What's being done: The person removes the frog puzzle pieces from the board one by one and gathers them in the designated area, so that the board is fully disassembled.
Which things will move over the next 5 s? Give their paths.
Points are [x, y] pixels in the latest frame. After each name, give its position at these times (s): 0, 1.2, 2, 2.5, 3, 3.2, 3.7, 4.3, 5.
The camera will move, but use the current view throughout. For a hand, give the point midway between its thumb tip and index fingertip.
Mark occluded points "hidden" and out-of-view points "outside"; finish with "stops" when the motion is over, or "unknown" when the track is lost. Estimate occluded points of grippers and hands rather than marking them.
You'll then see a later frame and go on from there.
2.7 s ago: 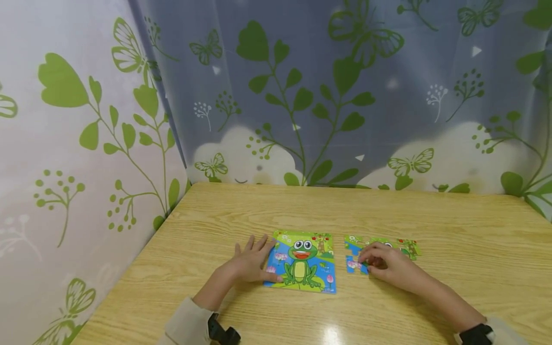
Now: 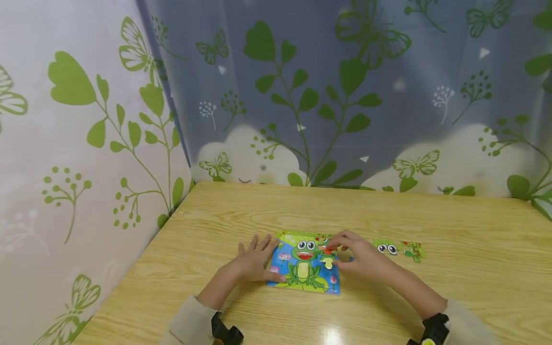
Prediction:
puzzle piece with frog's red mouth: [328, 257] [394, 270] stops
right hand: [328, 251] [388, 266] [388, 269] [388, 268] [372, 259] [348, 255] [322, 255] stops

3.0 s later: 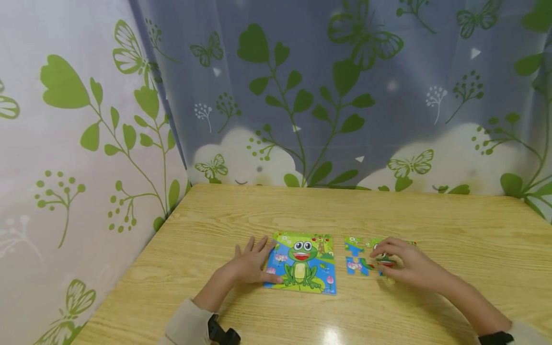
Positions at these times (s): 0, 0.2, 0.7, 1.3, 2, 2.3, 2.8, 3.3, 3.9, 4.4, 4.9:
blue and green pond edge puzzle piece: [324, 263] [324, 263] [325, 260] [325, 259] [325, 259] [336, 257] [377, 255] [413, 263] [417, 270] stops
right hand: [368, 258] [344, 255] [319, 255] [318, 256] [320, 256] [331, 253] [374, 253] [408, 262] [412, 269] stops

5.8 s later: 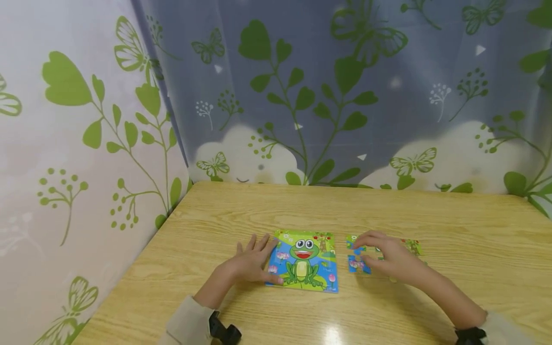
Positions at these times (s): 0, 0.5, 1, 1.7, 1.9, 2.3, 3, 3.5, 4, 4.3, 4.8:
corner puzzle piece with lotus and frog's left foot: [279, 276] [279, 276] [279, 272] [280, 272] [280, 271] [281, 270] [316, 272] [354, 279] [363, 292] stops
right hand: [352, 249] [303, 251] [285, 262] [284, 262] [284, 262] [285, 260] [315, 259] [350, 270] [360, 282] stops

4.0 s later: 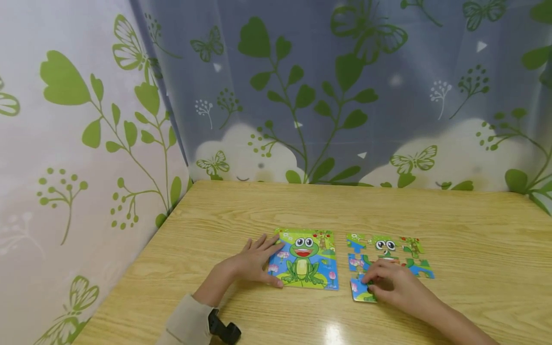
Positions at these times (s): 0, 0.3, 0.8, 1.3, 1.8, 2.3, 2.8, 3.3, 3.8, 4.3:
puzzle piece with frog's belly and legs: [302, 275] [302, 275] [302, 275] [302, 275] [302, 275] [301, 274] [301, 273] [301, 272] [303, 272] [319, 270]
right hand: [360, 280] [360, 281] [359, 281] [333, 270] [305, 265] [304, 266] [305, 265] [306, 263] [307, 264] [324, 263]

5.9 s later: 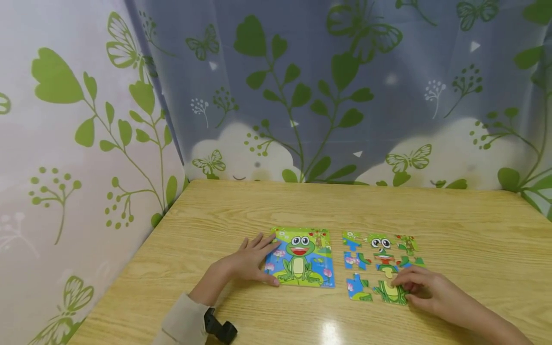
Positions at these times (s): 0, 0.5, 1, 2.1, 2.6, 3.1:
blue corner puzzle piece with lotus bud and lily pad: [323, 276] [323, 276] [323, 276] [322, 271] [365, 267] [413, 280]
right hand: [391, 285] [379, 273] [327, 266] [324, 264] [364, 266] [406, 277]

